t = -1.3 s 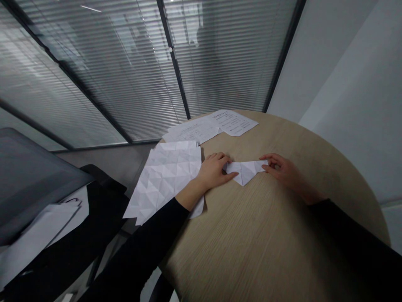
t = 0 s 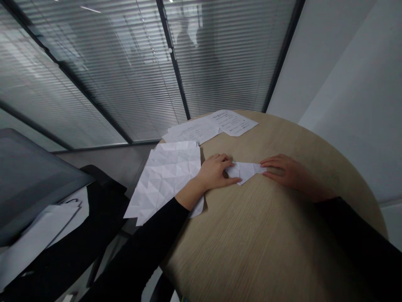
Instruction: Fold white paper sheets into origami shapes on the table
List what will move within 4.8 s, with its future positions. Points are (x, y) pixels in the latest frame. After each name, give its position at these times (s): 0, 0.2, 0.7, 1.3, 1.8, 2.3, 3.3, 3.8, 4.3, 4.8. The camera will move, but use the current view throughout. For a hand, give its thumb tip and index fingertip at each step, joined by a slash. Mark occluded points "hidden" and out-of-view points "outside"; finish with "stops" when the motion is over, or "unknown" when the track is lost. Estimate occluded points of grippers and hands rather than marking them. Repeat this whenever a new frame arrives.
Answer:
left hand: (240, 181)/(235, 167) (241, 185)/(236, 167) (238, 182)/(244, 172) (238, 182)/(244, 172) (240, 183)/(243, 171) (237, 174)/(237, 168) (226, 165)/(225, 158) (221, 162)/(226, 160) (223, 162)/(223, 161) (225, 163)/(224, 166)
right hand: (263, 173)/(259, 169) (262, 174)/(259, 168) (264, 173)/(261, 168) (263, 172)/(259, 172) (258, 168)/(258, 170) (259, 168)/(256, 171) (262, 172)/(246, 171) (263, 172)/(246, 170) (261, 168)/(251, 168) (260, 167)/(260, 169)

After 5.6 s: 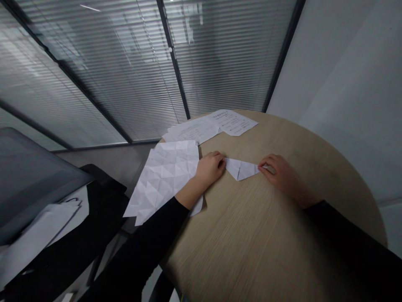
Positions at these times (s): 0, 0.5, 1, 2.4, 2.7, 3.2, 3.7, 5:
folded white origami paper: (239, 169) (240, 169) (241, 168) (242, 168) (242, 167) (242, 166) (245, 163) (245, 174)
left hand: (224, 163)/(225, 165) (229, 164)/(224, 169) (243, 178)/(227, 170) (237, 174)/(232, 163) (238, 172)/(232, 163) (232, 165)/(230, 167) (232, 164)/(232, 164) (238, 176)/(250, 169)
right hand: (260, 167)/(258, 169) (260, 167)/(260, 170) (258, 169)/(259, 169) (257, 169)/(255, 166) (256, 169)/(254, 166) (253, 172)/(254, 162) (255, 171)/(251, 167) (253, 179)/(247, 180)

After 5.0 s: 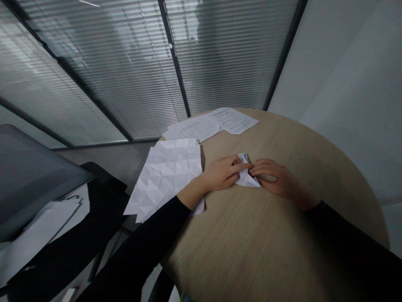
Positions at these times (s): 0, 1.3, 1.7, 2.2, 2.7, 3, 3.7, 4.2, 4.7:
folded white origami paper: (246, 173) (247, 167) (247, 161) (247, 165) (247, 172) stops
left hand: (239, 175)/(251, 168) (238, 174)/(245, 173) (237, 170)/(238, 169) (245, 168)/(236, 161) (239, 168)/(239, 158) (241, 169)/(240, 164) (236, 172)/(237, 171) (240, 179)/(238, 178) (244, 190)/(238, 175)
right hand: (254, 178)/(248, 178) (258, 174)/(249, 173) (259, 170)/(255, 169) (257, 168)/(262, 171) (255, 168)/(254, 158) (256, 169)/(253, 158) (255, 171)/(253, 171) (258, 179)/(250, 179) (247, 181)/(252, 178)

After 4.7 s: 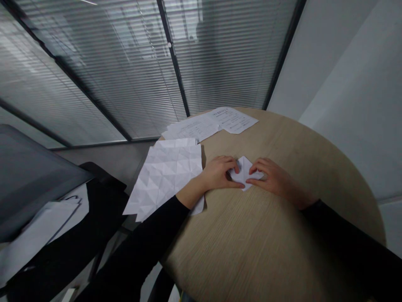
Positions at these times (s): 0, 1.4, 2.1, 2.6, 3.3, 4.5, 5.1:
left hand: (243, 189)/(237, 174) (238, 175)/(237, 163) (239, 170)/(237, 159) (233, 171)/(235, 171) (238, 180)/(237, 177) (238, 173)/(241, 170) (238, 172)/(238, 170)
right hand: (247, 180)/(251, 177) (253, 178)/(251, 164) (256, 169)/(256, 165) (260, 173)/(255, 172) (256, 181)/(253, 178) (251, 178)/(241, 163) (256, 173)/(246, 167)

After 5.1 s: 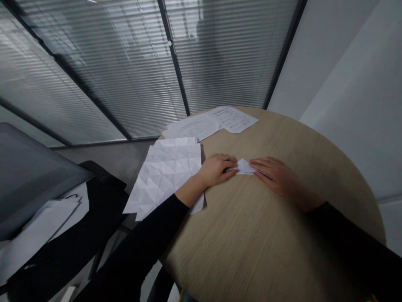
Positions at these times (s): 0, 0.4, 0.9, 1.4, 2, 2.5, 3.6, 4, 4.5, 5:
left hand: (238, 171)/(238, 169) (235, 169)/(240, 168) (243, 170)/(237, 164) (246, 170)/(237, 171) (238, 168)/(234, 173) (242, 168)/(235, 170) (235, 166)/(228, 170) (231, 170)/(236, 165) (238, 172)/(234, 170) (239, 175)/(235, 169)
right hand: (256, 173)/(246, 166) (251, 174)/(245, 170) (250, 167)/(249, 170) (246, 169)/(243, 169) (246, 165)/(246, 167) (246, 166)/(247, 169) (250, 170)/(254, 175) (253, 169)/(248, 164) (250, 171)/(243, 171) (248, 172)/(244, 168)

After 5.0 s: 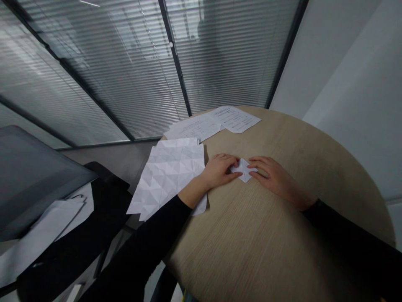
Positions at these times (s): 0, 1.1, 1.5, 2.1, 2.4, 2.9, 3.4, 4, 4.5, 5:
folded white origami paper: (244, 169) (245, 175) (240, 174) (240, 175) (242, 173) (243, 169) (242, 169) (246, 164) (248, 157) (249, 165)
left hand: (242, 175)/(238, 170) (245, 167)/(241, 172) (244, 164)/(242, 164) (243, 165)/(239, 166) (241, 160)/(238, 162) (238, 155)/(235, 156) (243, 160)/(241, 160) (238, 157)/(237, 157) (226, 146)/(222, 149) (247, 175)/(239, 158)
right hand: (251, 172)/(247, 169) (249, 168)/(247, 169) (245, 166)/(245, 168) (244, 166)/(246, 170) (247, 164)/(249, 167) (252, 159)/(253, 162) (247, 166)/(246, 164) (254, 162)/(255, 162) (263, 156)/(268, 159) (259, 161)/(266, 162)

